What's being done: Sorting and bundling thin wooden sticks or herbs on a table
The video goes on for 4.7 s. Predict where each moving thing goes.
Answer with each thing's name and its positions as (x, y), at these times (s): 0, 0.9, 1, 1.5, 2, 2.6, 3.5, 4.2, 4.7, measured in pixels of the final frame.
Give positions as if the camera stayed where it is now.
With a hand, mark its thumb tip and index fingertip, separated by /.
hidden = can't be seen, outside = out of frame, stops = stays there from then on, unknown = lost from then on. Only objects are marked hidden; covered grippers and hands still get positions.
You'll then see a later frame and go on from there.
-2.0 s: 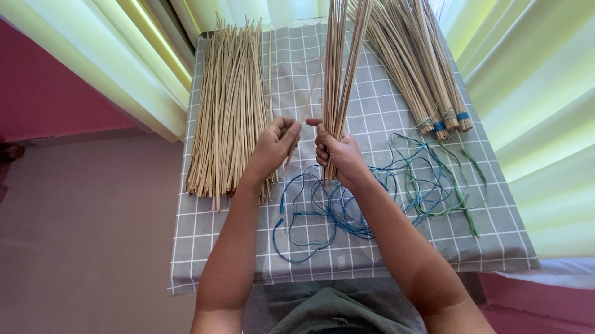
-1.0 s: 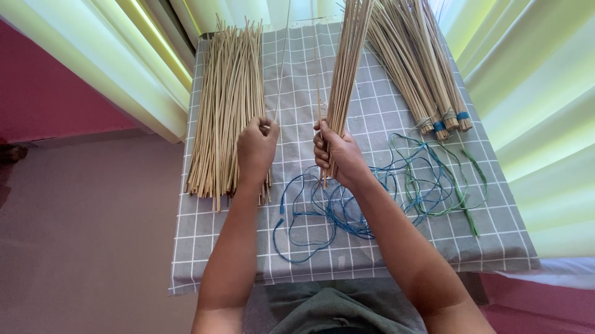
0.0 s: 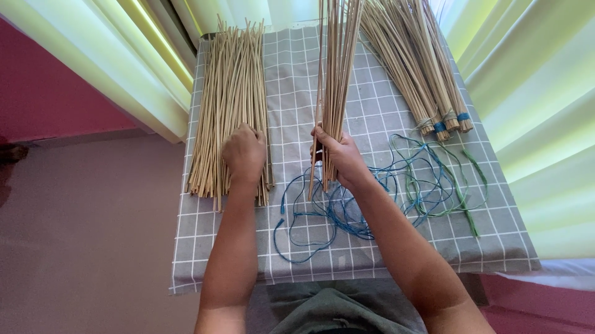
bundle of thin wooden sticks: (337, 79) (338, 79) (338, 79) (338, 81) (310, 83) (323, 82) (328, 82) (335, 82) (320, 85)
single thin wooden stick: hidden hidden hidden (265, 95) (289, 97) hidden hidden hidden hidden
single thin wooden stick: hidden hidden hidden hidden hidden hidden hidden (273, 87) (302, 92)
left hand: (260, 137)/(254, 141) (259, 133)/(257, 136) (259, 132)/(256, 134) (280, 113)/(275, 113) (273, 114)/(268, 116) (259, 128)/(257, 133) (272, 136)/(262, 138) (270, 120)/(270, 118) (303, 123)/(302, 121)
right hand: (316, 127)/(314, 133) (315, 127)/(312, 133) (316, 127)/(313, 133) (316, 126)/(311, 133) (308, 133)/(302, 141) (317, 124)/(307, 130) (317, 125)/(308, 131) (316, 127)/(311, 133) (305, 139)/(307, 143)

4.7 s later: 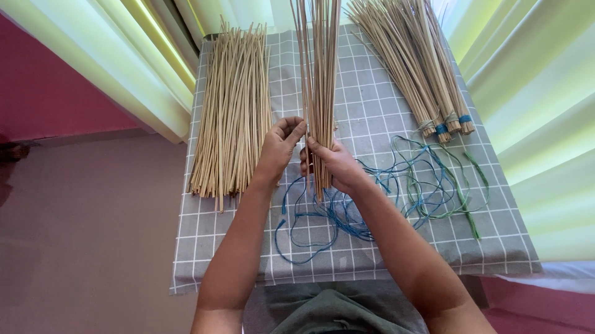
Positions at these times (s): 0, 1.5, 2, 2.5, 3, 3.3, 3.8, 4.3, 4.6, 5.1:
bundle of thin wooden sticks: (323, 85) (329, 84) (329, 84) (330, 84) (337, 83) (350, 81) (350, 75) (320, 55) (286, 31) (286, 53)
single thin wooden stick: hidden hidden (264, 89) (263, 88) (261, 84) (302, 91) (332, 89) hidden hidden hidden
left hand: (305, 123)/(304, 121) (265, 138)/(260, 136) (271, 131)/(265, 136) (274, 141)/(264, 143) (268, 122)/(272, 129) (304, 122)/(313, 135) (333, 130)/(321, 156) (341, 46)/(349, 45) (322, 11)/(307, 64) (319, 55)/(309, 82)
right hand: (307, 140)/(309, 143) (316, 129)/(307, 134) (316, 129)/(309, 134) (317, 129)/(309, 134) (320, 125)/(315, 132) (330, 117)/(319, 121) (326, 121)/(327, 129) (315, 139)/(316, 156) (345, 114)/(334, 112) (335, 120)/(327, 125)

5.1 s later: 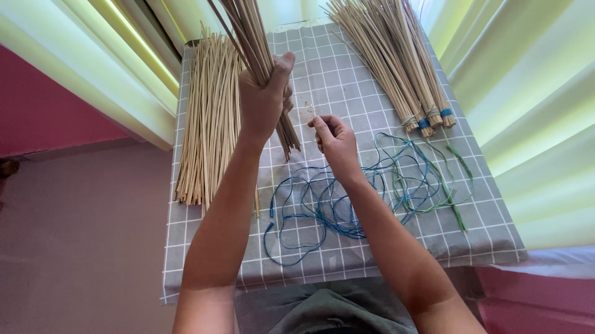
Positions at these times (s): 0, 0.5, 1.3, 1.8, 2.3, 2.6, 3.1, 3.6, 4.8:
bundle of thin wooden sticks: (258, 58) (256, 61) (269, 60) (260, 61) (262, 59) (262, 59) (263, 58) (249, 56) (270, 59)
left hand: (291, 57)/(282, 85) (294, 74)/(289, 99) (301, 90)/(295, 107) (291, 94)/(293, 108) (245, 96)/(298, 107) (251, 93)/(295, 105) (259, 91)/(282, 100) (282, 92)/(285, 98) (303, 103)/(295, 122)
right hand: (316, 120)/(309, 126) (299, 144)/(293, 133) (280, 159)/(292, 154) (286, 154)/(287, 144) (288, 154)/(287, 147) (286, 154)/(284, 146) (289, 155)/(285, 145) (290, 156)/(288, 141) (295, 163)/(294, 144)

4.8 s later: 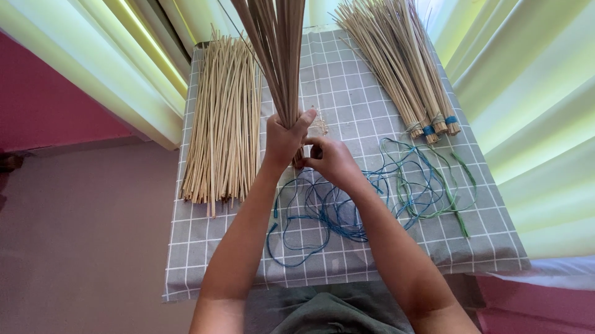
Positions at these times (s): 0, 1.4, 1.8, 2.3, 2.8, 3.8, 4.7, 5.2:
bundle of thin wooden sticks: (281, 63) (268, 64) (250, 57) (236, 52) (169, 50) (272, 88) (191, 209) (169, 247)
left hand: (312, 107)/(304, 125) (306, 120)/(301, 141) (294, 112)/(292, 133) (300, 98)/(292, 127) (260, 87)/(257, 118) (304, 161)/(330, 142) (302, 198)/(303, 200) (282, 221)/(276, 222)
right hand: (302, 166)/(301, 147) (395, 89)/(378, 87) (340, 138)/(331, 133) (294, 160)/(296, 147) (294, 167)/(302, 109) (320, 182)/(339, 191) (349, 175)/(339, 160) (345, 155)/(337, 159)

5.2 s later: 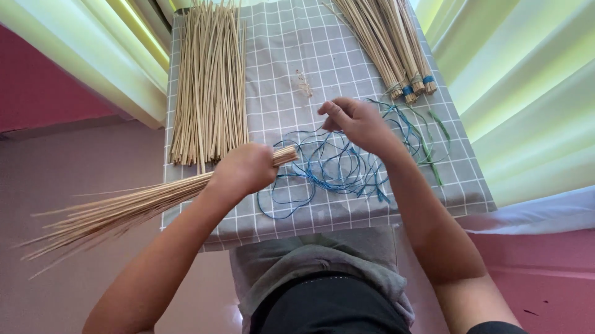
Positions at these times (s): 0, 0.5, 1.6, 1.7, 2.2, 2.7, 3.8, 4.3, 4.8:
bundle of thin wooden sticks: (163, 198) (133, 232) (136, 236) (137, 235) (141, 239) (143, 241) (162, 208) (199, 173) (179, 188)
blue string: (346, 167) (341, 165) (330, 94) (328, 82) (345, 93) (371, 103) (334, 72) (359, 36) (375, 49)
left hand: (269, 173)/(264, 176) (254, 201)/(251, 203) (251, 199)/(249, 206) (252, 198)/(249, 204) (253, 200)/(250, 207) (259, 203)/(250, 204) (259, 152)/(257, 152) (289, 113)/(295, 102) (270, 136)/(266, 122)
right hand: (327, 104)/(319, 112) (313, 144)/(312, 142) unknown

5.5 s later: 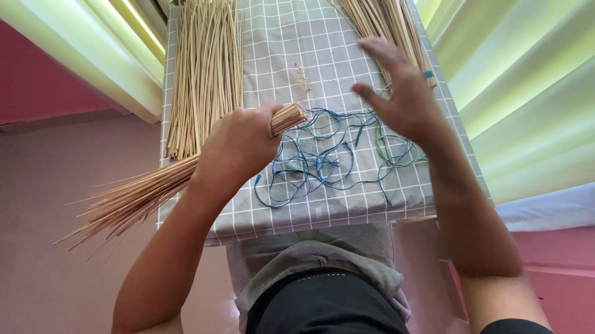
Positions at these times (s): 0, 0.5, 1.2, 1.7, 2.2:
bundle of thin wooden sticks: (181, 173) (189, 174) (187, 184) (208, 170) (179, 174)
blue string: (339, 113) (358, 56) (398, 9) (326, 82) (361, 27)
left hand: (279, 125)/(283, 112) (279, 131)/(278, 132) (274, 127)/(268, 136) (298, 119)/(304, 83) (267, 117)/(269, 97)
right hand: (354, 94)/(361, 44) (413, 18)/(397, 35) (428, 9)/(420, 25) (339, 80)/(337, 96) (421, 2)/(399, 19)

